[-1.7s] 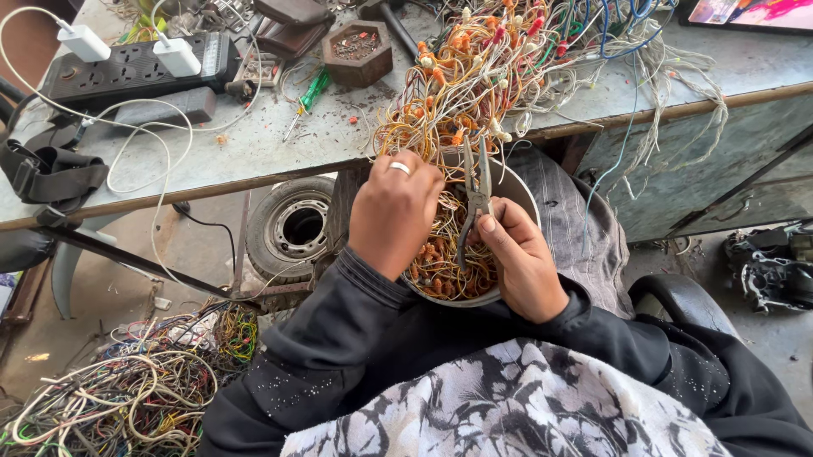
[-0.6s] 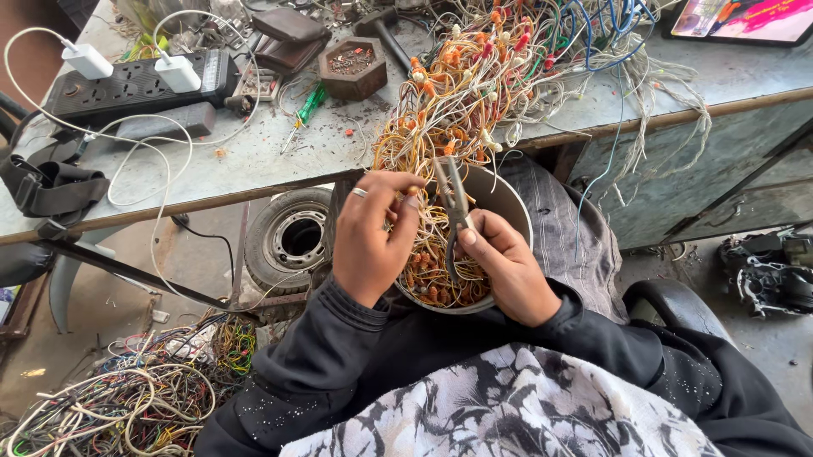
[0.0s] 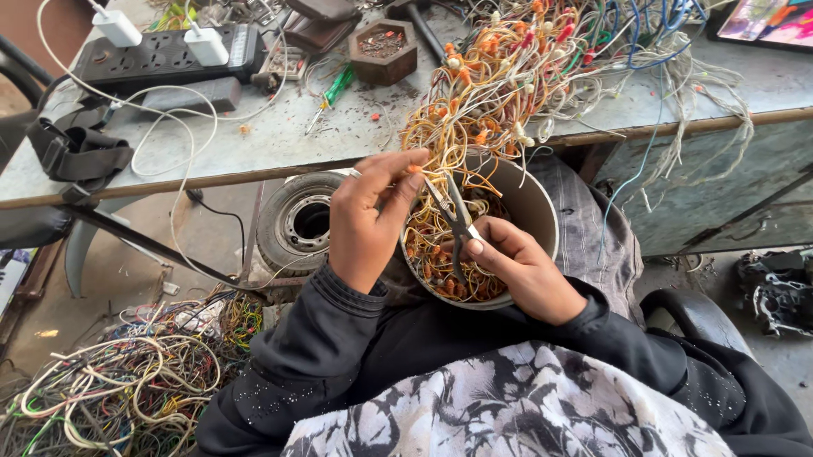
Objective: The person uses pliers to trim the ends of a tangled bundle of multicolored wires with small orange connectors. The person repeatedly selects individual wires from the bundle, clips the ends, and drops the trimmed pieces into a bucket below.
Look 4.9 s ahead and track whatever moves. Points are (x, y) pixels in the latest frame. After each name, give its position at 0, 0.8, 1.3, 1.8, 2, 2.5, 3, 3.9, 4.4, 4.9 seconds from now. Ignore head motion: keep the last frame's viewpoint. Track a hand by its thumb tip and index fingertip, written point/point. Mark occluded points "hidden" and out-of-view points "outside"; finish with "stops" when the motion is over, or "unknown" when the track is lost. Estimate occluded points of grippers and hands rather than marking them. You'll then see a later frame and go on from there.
metal long-nose pliers: (461, 226) (455, 229) (457, 228) (457, 228) (463, 232) (489, 206) (487, 206) (463, 226) stops
left hand: (420, 175)/(421, 155) (443, 230)/(443, 215) (445, 232)/(443, 219) (446, 237)/(446, 224) (452, 241)/(449, 226) (418, 218)/(416, 204) (420, 189)/(425, 175) (419, 171)/(419, 151) (441, 224)/(439, 211) (443, 228)/(433, 225)
right hand: (476, 244)/(464, 251) (471, 244)/(459, 249) (469, 246)/(458, 245) (465, 253)/(455, 246) (460, 272)/(449, 241) (482, 233)/(484, 222) (490, 225)/(483, 223) (468, 247)/(453, 236) (464, 252)/(455, 239) (459, 250)/(453, 243)

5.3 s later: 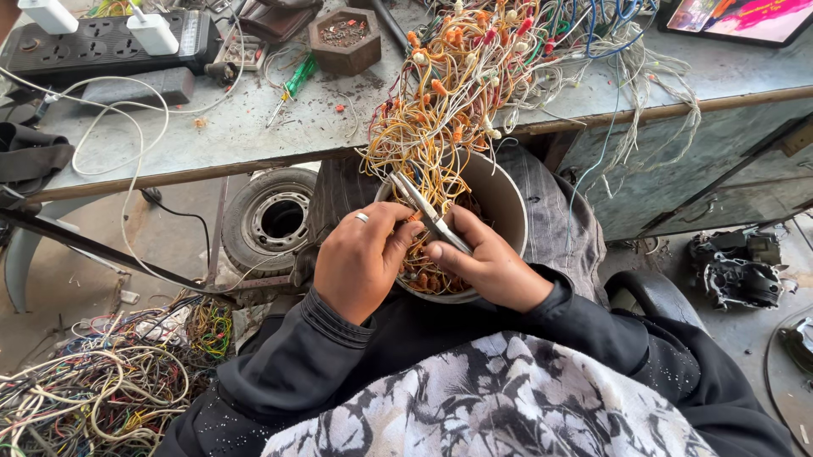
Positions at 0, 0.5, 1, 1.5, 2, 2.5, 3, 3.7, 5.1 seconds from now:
metal long-nose pliers: (432, 221) (444, 221) (456, 202) (452, 201) (452, 200) (446, 212) (438, 215) (433, 218) (426, 222)
left hand: (418, 225)/(404, 218) (409, 221)/(405, 216) (402, 199)/(402, 189) (409, 179)/(407, 156) (396, 178)/(407, 157) (396, 169)/(396, 153) (390, 167)/(393, 151) (425, 219)/(424, 201) (396, 233)/(415, 221)
right hand: (433, 249)/(428, 225) (428, 260)/(452, 242) (460, 223)/(461, 219) (460, 222)/(457, 222) (460, 222)/(459, 224) (454, 230)/(451, 230) (448, 236)/(443, 236) (443, 240)/(433, 234) (442, 241)/(425, 238)

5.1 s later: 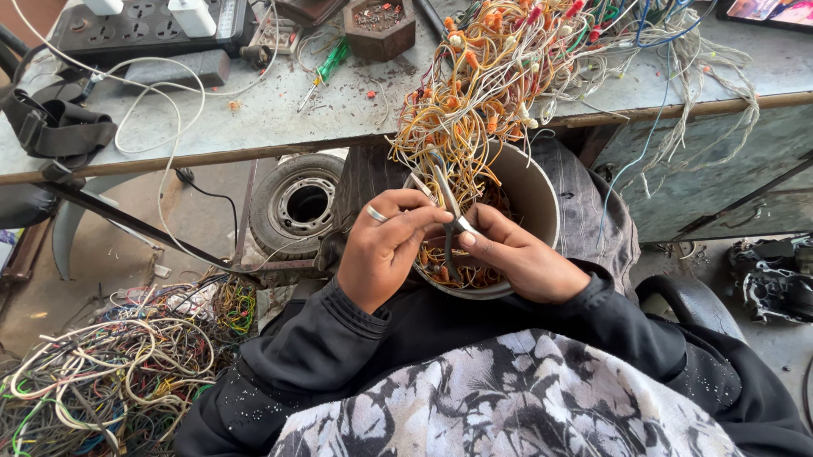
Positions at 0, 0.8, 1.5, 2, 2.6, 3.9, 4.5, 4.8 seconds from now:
metal long-nose pliers: (452, 215) (458, 218) (460, 218) (465, 219) (483, 199) (460, 215) stops
left hand: (422, 225)/(442, 213) (440, 230)/(436, 215) (437, 227)/(435, 215) (438, 230)/(432, 219) (444, 238)/(453, 222) (422, 154)/(421, 135) (444, 216)/(446, 198) (447, 219)/(447, 202)
right hand: (468, 235)/(450, 231) (453, 257)/(468, 237) (460, 245)/(471, 239) (454, 252)/(473, 236) (482, 221)/(486, 215) (467, 242)/(459, 228) (472, 238)/(459, 229) (470, 237)/(463, 235)

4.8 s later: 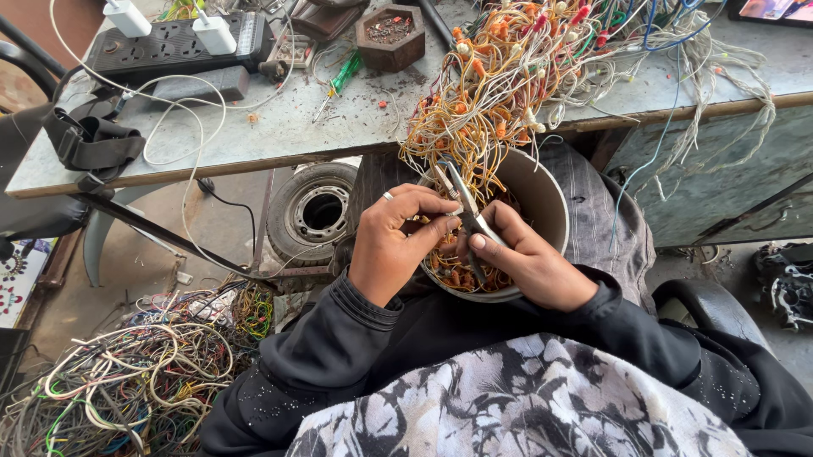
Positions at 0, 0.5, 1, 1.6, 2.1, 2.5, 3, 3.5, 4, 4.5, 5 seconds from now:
metal long-nose pliers: (469, 216) (480, 212) (501, 187) (503, 195) (502, 193) (506, 192) (498, 196) (486, 203) (480, 205) (465, 215) (462, 217)
tangled wire bundle with orange connectors: (493, 76) (490, 73) (490, 73) (498, 77) (504, 81) (504, 81) (502, 75) (518, 67) (507, 67) (502, 75) (499, 87)
left hand: (454, 220)/(453, 204) (455, 219)/(452, 205) (400, 156)/(399, 144) (423, 156)/(425, 128) (459, 253)/(469, 206) (383, 137)/(388, 118) (421, 146)/(418, 129) (435, 131)/(430, 122) (440, 158)/(437, 142) (452, 219)/(447, 202) (447, 225)/(442, 212)
right hand: (477, 238)/(471, 236) (478, 236)/(484, 235) (508, 211)/(504, 214) (508, 216)/(500, 217) (509, 215)/(501, 218) (510, 212)/(506, 217) (504, 216)/(499, 217) (492, 221)/(485, 223) (490, 225)/(476, 221) (471, 238)/(458, 229) (471, 236)/(458, 235)

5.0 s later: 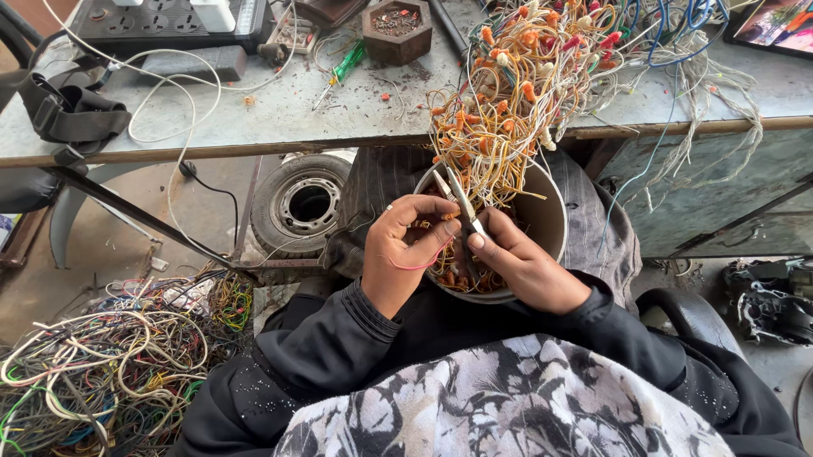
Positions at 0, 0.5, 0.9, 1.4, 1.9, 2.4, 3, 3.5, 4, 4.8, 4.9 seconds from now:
metal long-nose pliers: (466, 217) (474, 221) (500, 201) (514, 193) (512, 196) (509, 195) (477, 218) (466, 224) (465, 224) (471, 221) (472, 222)
tangled wire bundle with orange connectors: (518, 89) (516, 85) (516, 79) (516, 79) (516, 79) (517, 81) (515, 83) (530, 75) (523, 78) stops
left hand: (455, 225)/(450, 211) (462, 229)/(456, 215) (449, 215)/(445, 205) (448, 213)/(443, 201) (461, 234)/(463, 213) (432, 174)/(431, 155) (439, 184)/(429, 168) (435, 173)/(426, 161) (453, 211)/(450, 196) (460, 228)/(455, 212) (460, 229)/(455, 213)
right hand: (475, 237)/(461, 235) (463, 258)/(472, 238) (490, 225)/(497, 225) (510, 216)/(511, 210) (514, 216)/(509, 213) (512, 215)/(507, 213) (488, 236)/(475, 227) (477, 246)/(471, 246) (473, 243)/(459, 229) (466, 243)/(471, 234) (466, 252)/(474, 222)

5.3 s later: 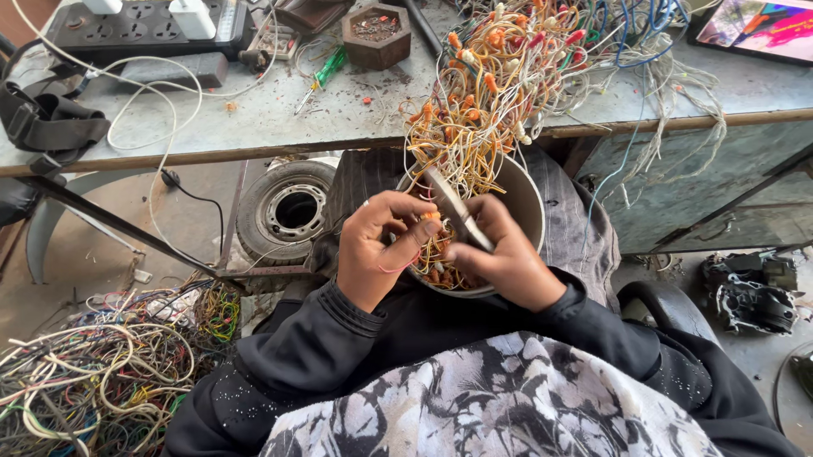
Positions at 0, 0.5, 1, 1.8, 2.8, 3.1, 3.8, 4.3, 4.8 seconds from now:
metal long-nose pliers: (460, 218) (484, 196) (480, 203) (457, 218) (460, 216) (462, 219) (490, 194) (476, 202) (463, 210)
tangled wire bundle with orange connectors: (488, 81) (488, 81) (508, 72) (527, 78) (503, 88) (503, 88) (504, 80) stops
left hand: (436, 224)/(430, 210) (418, 201)/(419, 178) (442, 113)/(433, 101) (427, 190)/(414, 178) (452, 225)/(445, 211) (455, 230)/(446, 214) (411, 189)/(412, 183) (429, 153)/(426, 128) (421, 140)/(411, 135)
right hand: (450, 251)/(459, 217) (478, 220)/(482, 212) (479, 227)/(481, 217) (460, 243)/(457, 232) (448, 254)/(462, 232) (448, 260)/(464, 229) (484, 219)/(491, 208) (474, 228)/(478, 214) (463, 236)/(466, 226)

